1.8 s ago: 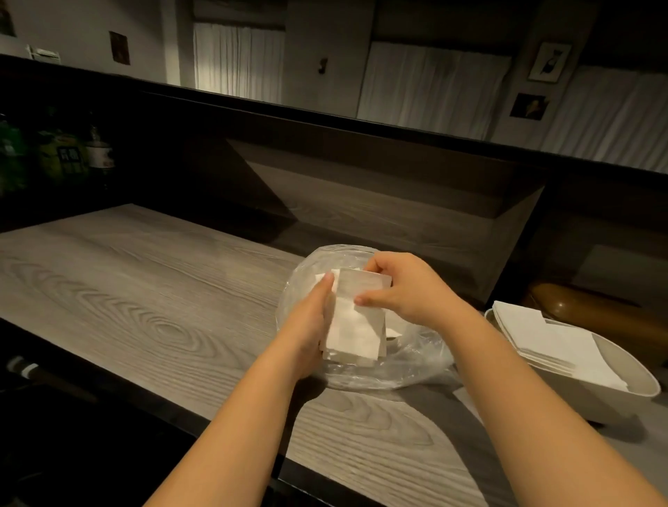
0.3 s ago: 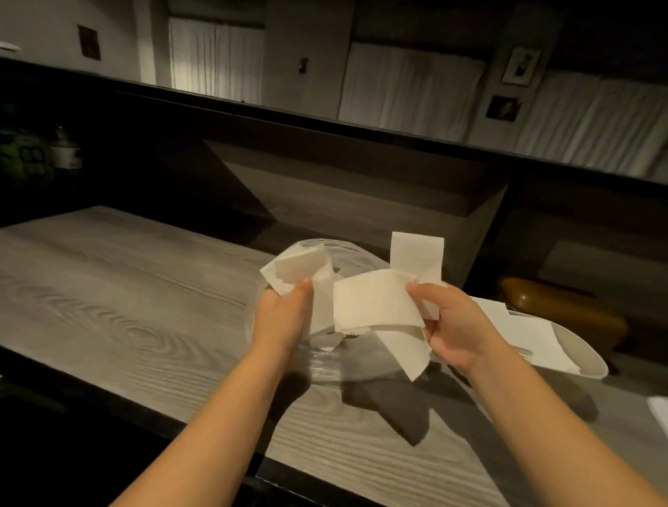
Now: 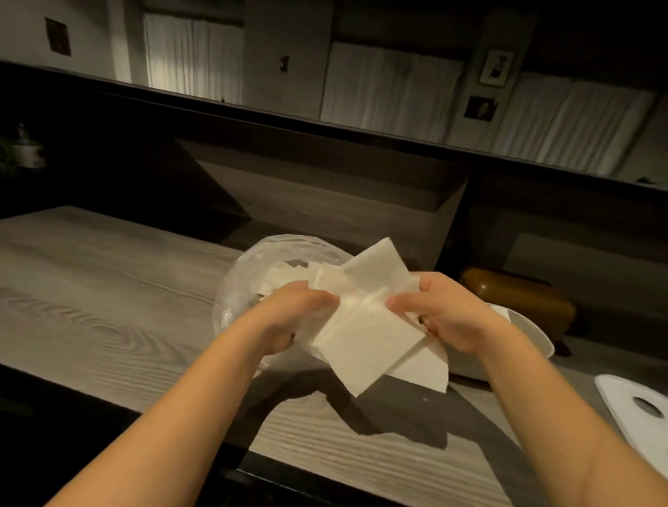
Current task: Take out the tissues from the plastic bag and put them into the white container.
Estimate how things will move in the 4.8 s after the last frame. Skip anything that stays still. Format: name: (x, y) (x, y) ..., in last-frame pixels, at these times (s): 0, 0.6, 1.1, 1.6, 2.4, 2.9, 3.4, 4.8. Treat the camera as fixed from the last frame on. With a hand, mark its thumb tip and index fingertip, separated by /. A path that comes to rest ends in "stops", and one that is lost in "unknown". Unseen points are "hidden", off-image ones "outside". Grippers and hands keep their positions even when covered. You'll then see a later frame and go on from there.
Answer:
neat stack of white tissues: (365, 324) (353, 339) (357, 323) (353, 327) (351, 322) (379, 340) (426, 373) (431, 382)
left hand: (342, 296)/(335, 293) (356, 322)/(349, 317) (343, 286)/(352, 289) (350, 312)/(353, 309) (350, 312)/(353, 303) (400, 328)/(389, 313) (418, 368)/(403, 319) (414, 394)/(415, 311)
right hand: (377, 301)/(372, 290) (421, 241)/(411, 255) (364, 278)/(368, 283) (408, 249)/(411, 251) (433, 256)/(427, 256) (383, 300)/(396, 284) (439, 382)/(449, 353) (430, 394)/(456, 340)

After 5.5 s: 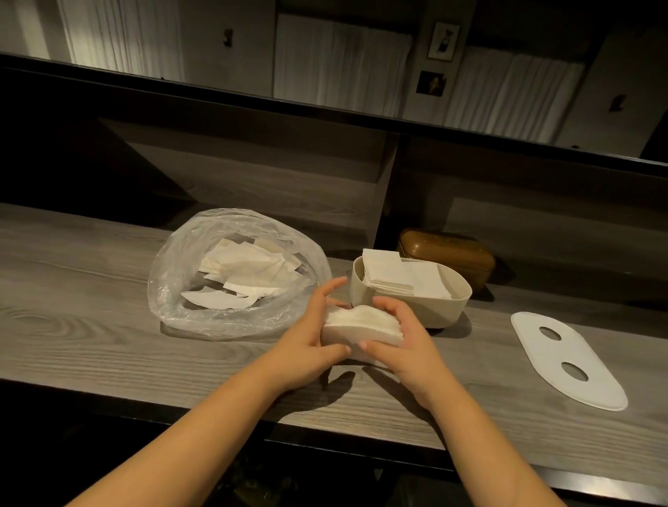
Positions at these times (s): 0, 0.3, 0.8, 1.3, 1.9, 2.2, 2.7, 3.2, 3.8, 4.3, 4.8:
neat stack of white tissues: (361, 332) (363, 336) (368, 333) (368, 333) (360, 328) (363, 330) (361, 327) (380, 314) (382, 335) (379, 324) (376, 333)
left hand: (347, 342)/(351, 279) (333, 330)/(340, 277) (336, 326)/(332, 271) (340, 330)/(340, 277) (339, 339)/(345, 274) (350, 343)/(348, 272) (346, 321)/(340, 298) (379, 304)/(372, 280) (382, 323)/(382, 313) (375, 344)/(369, 281) (361, 330)/(356, 281)
right hand: (357, 344)/(368, 302) (372, 340)/(383, 306) (372, 335)/(385, 300) (363, 341)/(378, 302) (363, 352)/(382, 298) (364, 346)/(384, 297) (371, 342)/(382, 304) (366, 325)/(376, 290) (385, 330)/(397, 298) (371, 342)/(391, 300) (378, 340)/(397, 306)

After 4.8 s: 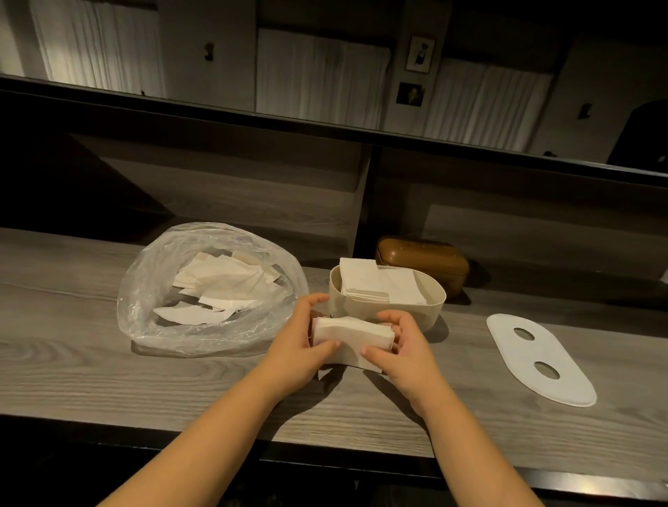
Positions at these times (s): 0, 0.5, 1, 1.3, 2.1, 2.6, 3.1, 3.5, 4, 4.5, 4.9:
neat stack of white tissues: (353, 342) (354, 340) (396, 268) (436, 269) (414, 279) (401, 284) stops
loose bunch of white tissues: (224, 283) (224, 283) (224, 283) (224, 283) (224, 283) (224, 283) (220, 289) (225, 289) (206, 276) (215, 285) (213, 277)
left hand: (339, 339)/(332, 291) (344, 344)/(338, 309) (401, 279)/(393, 264) (376, 249)/(376, 237) (374, 260)/(370, 233) (183, 250)/(203, 260) (200, 333)/(218, 312) (201, 283)/(195, 306) (131, 248)/(148, 244) (122, 246)/(140, 242) (122, 249)/(139, 242)
right hand: (356, 348)/(374, 314) (359, 342)/(373, 315) (396, 256)/(396, 252) (430, 261)/(434, 258) (371, 251)/(374, 243) (235, 283)/(218, 278) (245, 314)/(224, 273) (239, 307)/(243, 267) (195, 292)/(216, 280) (217, 266)/(217, 275) (225, 296)/(219, 275)

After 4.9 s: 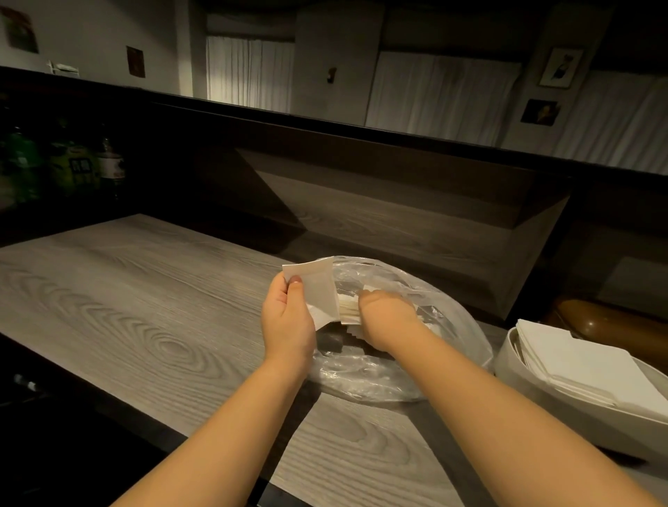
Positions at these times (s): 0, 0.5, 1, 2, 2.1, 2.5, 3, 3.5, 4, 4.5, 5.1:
loose bunch of white tissues: (360, 312) (409, 283) (460, 347) (493, 410) (499, 409) (495, 375) (459, 395) (454, 389) (389, 319) (382, 330) (373, 352)
left hand: (292, 274)/(308, 270) (282, 277)/(295, 273) (427, 310)/(442, 327) (407, 319)/(416, 324) (410, 320)/(417, 323) (424, 345)/(439, 340) (424, 331)/(435, 337) (403, 318)/(418, 324) (382, 294)/(404, 300) (374, 302)/(380, 301) (372, 342)/(373, 334)
right hand: (369, 336)/(361, 308) (414, 280)/(409, 266) (490, 334)/(473, 311) (573, 479)/(528, 396) (643, 499)/(546, 384) (590, 422)/(540, 349) (478, 419)/(472, 372) (488, 404)/(488, 394) (411, 369)/(387, 329) (419, 356)/(415, 356) (471, 343)/(488, 362)

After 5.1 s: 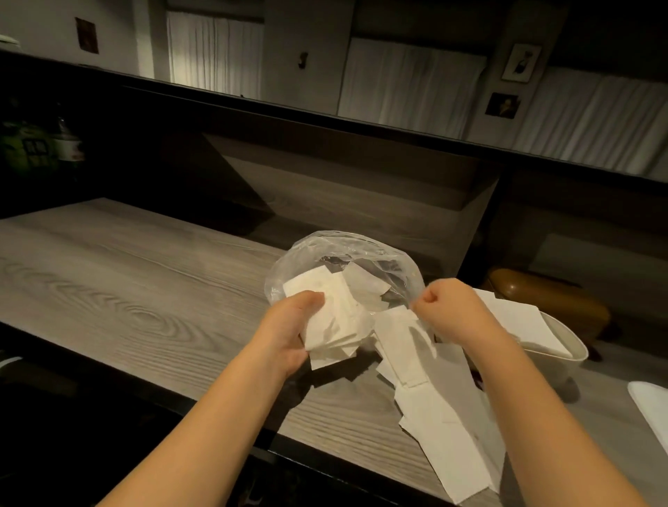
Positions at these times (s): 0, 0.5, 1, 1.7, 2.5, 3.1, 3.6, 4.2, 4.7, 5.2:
loose bunch of white tissues: (330, 316) (338, 320) (334, 287) (369, 303) (372, 316) (363, 318) (330, 308) (363, 292) (376, 331) (368, 314)
left hand: (325, 303)/(328, 298) (324, 309)/(330, 300) (324, 280)/(326, 257) (353, 293)/(366, 290) (371, 297)/(369, 295) (361, 298)/(358, 297) (326, 289)/(321, 287) (340, 271)/(341, 263) (381, 336)/(383, 328) (332, 269)/(365, 279)
right hand: (410, 303)/(422, 317) (387, 349)/(397, 326) (432, 229)/(443, 217) (384, 250)/(385, 249) (404, 261)/(398, 270) (423, 390)/(432, 379) (417, 328)/(417, 321) (418, 267)/(418, 252) (400, 260)/(399, 260) (378, 277)/(380, 282)

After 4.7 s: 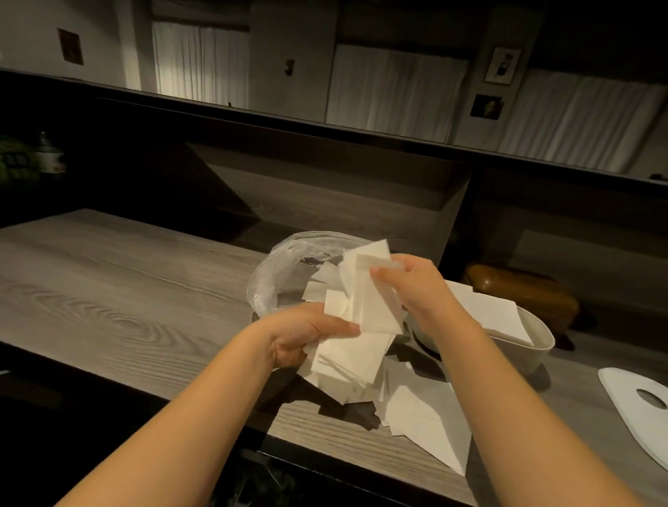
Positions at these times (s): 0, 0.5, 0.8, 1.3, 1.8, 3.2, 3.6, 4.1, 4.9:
loose bunch of white tissues: (353, 329) (345, 313) (349, 321) (345, 324) (335, 316) (340, 323) (334, 319) (379, 328) (375, 324)
left hand: (356, 333)/(360, 326) (308, 270)/(342, 280) (336, 288)/(349, 294) (328, 285)/(345, 292) (329, 295)/(330, 296) (333, 299)/(331, 295) (327, 295)/(324, 291) (365, 300)/(368, 304) (359, 287)/(365, 296)
right hand: (374, 260)/(373, 260) (353, 276)/(355, 282) (358, 276)/(370, 285) (356, 296)/(371, 309) (374, 299)/(390, 316) (400, 391)/(420, 378) (411, 385)/(415, 372) (390, 307)/(396, 280) (381, 285)/(389, 287)

